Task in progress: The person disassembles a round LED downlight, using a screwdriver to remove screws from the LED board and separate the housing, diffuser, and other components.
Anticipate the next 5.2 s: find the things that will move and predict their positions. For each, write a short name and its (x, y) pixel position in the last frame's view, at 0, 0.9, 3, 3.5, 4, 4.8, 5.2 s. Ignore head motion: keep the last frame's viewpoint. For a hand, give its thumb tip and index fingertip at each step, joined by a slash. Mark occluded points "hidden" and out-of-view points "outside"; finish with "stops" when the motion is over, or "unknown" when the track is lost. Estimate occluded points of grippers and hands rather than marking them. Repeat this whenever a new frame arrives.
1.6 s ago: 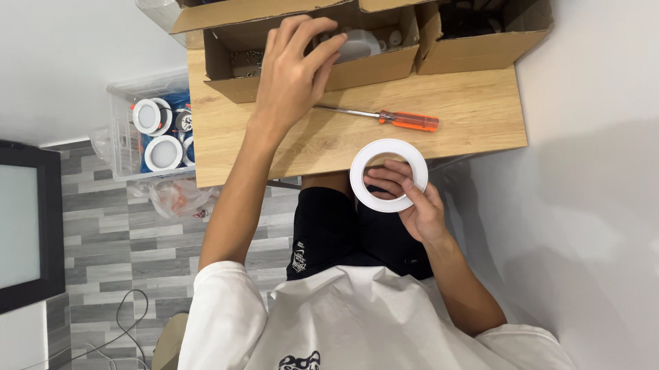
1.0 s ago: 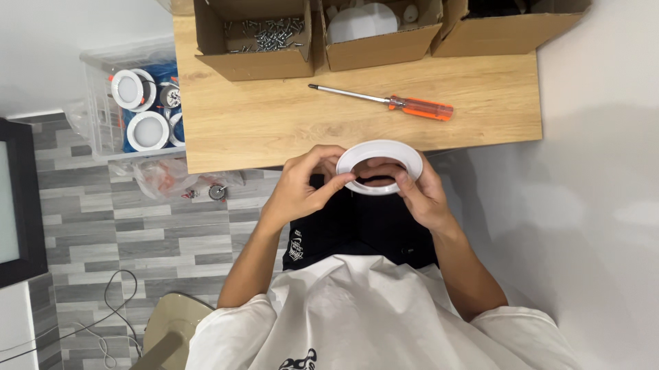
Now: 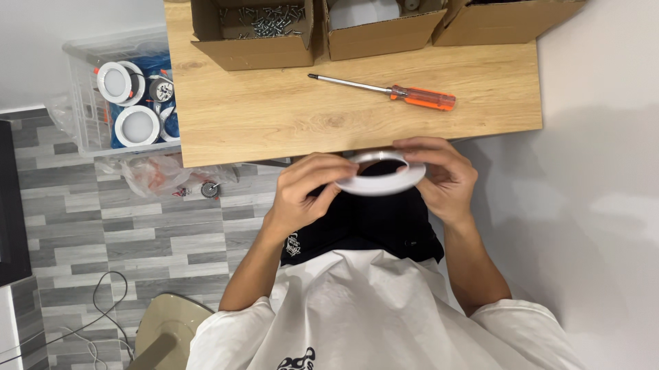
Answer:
white trim ring: (380, 173) (367, 164) hidden hidden hidden hidden hidden
grey LED housing with orange clips: hidden hidden hidden hidden hidden (117, 80) (103, 108)
white trim ring: (114, 82) (114, 82) hidden hidden hidden (114, 83) (96, 114)
left hand: (351, 182)/(357, 179) (339, 172)/(336, 169) (338, 196)/(342, 195) (128, 139)/(143, 152) unknown

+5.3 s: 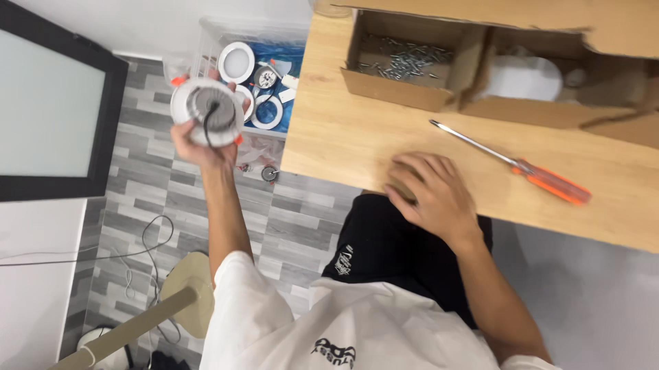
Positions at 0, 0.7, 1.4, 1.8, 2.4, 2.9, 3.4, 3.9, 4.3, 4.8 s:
orange-handled screwdriver: (513, 163) (513, 163) (513, 163) (513, 163) (513, 163) (513, 163) (508, 154) outside (657, 226) (604, 207)
grey LED housing with orange clips: (212, 109) (421, 256) (477, 225) (486, 198) (470, 202) (470, 204) (474, 196) stops
white trim ring: (205, 111) (404, 254) (418, 207) (383, 158) (391, 155) stops
frosted white diffuser disc: hidden hidden (425, 210) (388, 157) stops
left hand: (195, 128)/(196, 85) (391, 297)/(407, 209) (392, 214)/(424, 159) (348, 151)/(371, 119) (472, 276)/(452, 184) (483, 238)/(463, 182) (485, 223)/(469, 177) stops
right hand: (390, 193)/(395, 181) (416, 291)/(431, 224) (478, 238)/(470, 204) (532, 191)/(501, 179) (506, 184)/(470, 177) (492, 243)/(502, 193) (522, 181)/(540, 164) outside outside (658, 221)/outside

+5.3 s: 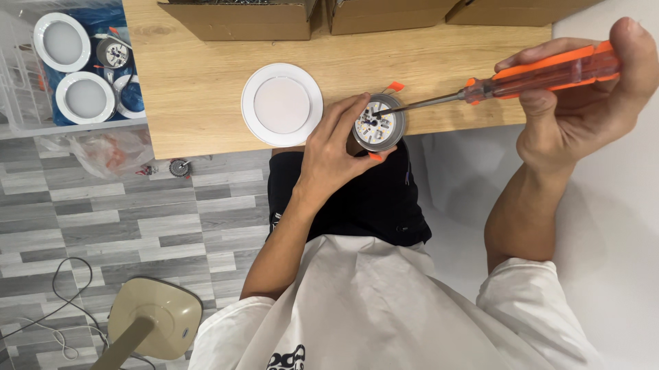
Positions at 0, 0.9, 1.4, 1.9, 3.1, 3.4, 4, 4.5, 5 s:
orange-handled screwdriver: (489, 89) (495, 85) (478, 101) (448, 107) (466, 105) (465, 106) (454, 111) (448, 127) (491, 93)
right hand: (541, 91)/(630, 32) (553, 81)/(644, 25) (508, 108)/(600, 52) (453, 107)/(519, 70) (490, 102)/(574, 56) (488, 104)/(569, 58) (481, 119)/(555, 64) (459, 130)/(504, 104) (529, 89)/(622, 29)

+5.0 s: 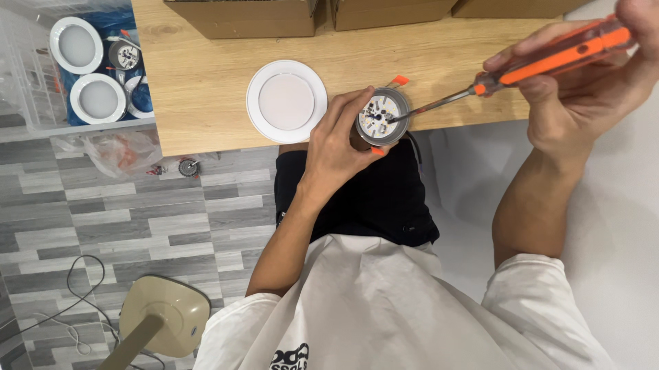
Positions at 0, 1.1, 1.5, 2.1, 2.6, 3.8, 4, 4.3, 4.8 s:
orange-handled screwdriver: (496, 82) (527, 93) (472, 154) (416, 170) (411, 181) (409, 176) (408, 173) (405, 179) (399, 185)
grey LED housing with orange clips: (383, 117) (382, 117) (374, 138) (368, 154) (363, 152) (354, 153) (351, 154) (350, 160) (355, 171)
left hand: (392, 143)/(374, 95) (393, 143)/(373, 96) (382, 173)/(370, 116) (366, 187)/(350, 168) (357, 181)/(328, 151) (349, 166)/(324, 143) (347, 165)/(328, 145) (346, 167)/(334, 151) (355, 169)/(350, 139)
right hand: (537, 78)/(635, 12) (614, 74)/(602, 58) (489, 112)/(474, 92) (412, 142)/(398, 133) (417, 142)/(401, 130) (377, 163)/(396, 143) (376, 166)/(394, 148) (374, 170)/(390, 151) (371, 181)/(371, 161)

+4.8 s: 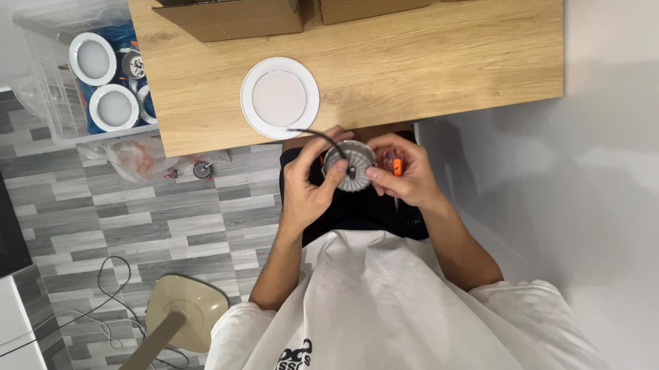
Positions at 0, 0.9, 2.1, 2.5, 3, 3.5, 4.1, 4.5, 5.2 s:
orange-handled screwdriver: (396, 179) (392, 182) (396, 181) (396, 180) (398, 179) (399, 176) (412, 162) (477, 100) (444, 46)
grey LED housing with orange clips: (350, 166) (347, 172) (349, 171) (349, 169) (353, 166) (356, 170) (354, 168) outside outside
left hand: (347, 164)/(341, 134) (283, 160)/(298, 141) (304, 171)/(286, 172) (284, 180)/(294, 172) (317, 223)/(314, 199) (369, 218)/(358, 159) (359, 214)/(375, 166) (286, 64)/outside outside
right hand: (368, 176)/(367, 156) (365, 181)/(362, 162) (369, 179)/(365, 160) (370, 179)/(366, 159) (374, 175)/(369, 155) (377, 173)/(370, 156) (384, 170)/(386, 147) (394, 95)/(410, 79) (356, 80)/(370, 61)

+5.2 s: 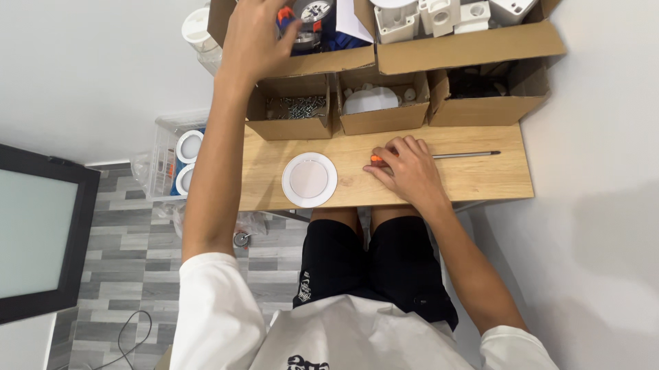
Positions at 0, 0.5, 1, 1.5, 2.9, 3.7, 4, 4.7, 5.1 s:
white trim ring: (309, 180) (313, 180) (325, 192) (343, 204) (508, 83) outside outside outside outside
frosted white diffuser disc: (309, 179) (312, 179) (324, 191) (325, 214) (356, 108) (344, 78) (338, 64) stops
left hand: (298, 32)/(293, 16) (333, 211)/(332, 173) (345, 228)/(337, 181) (353, 247)/(351, 201) (380, 106)/(380, 93) (273, 6)/(292, 25) (295, 14)/outside outside outside
right hand: (367, 174)/(379, 162) (371, 171)/(382, 158) (378, 167)/(368, 152) (365, 199)/(348, 192) (572, 94)/(520, 70) outside outside outside outside

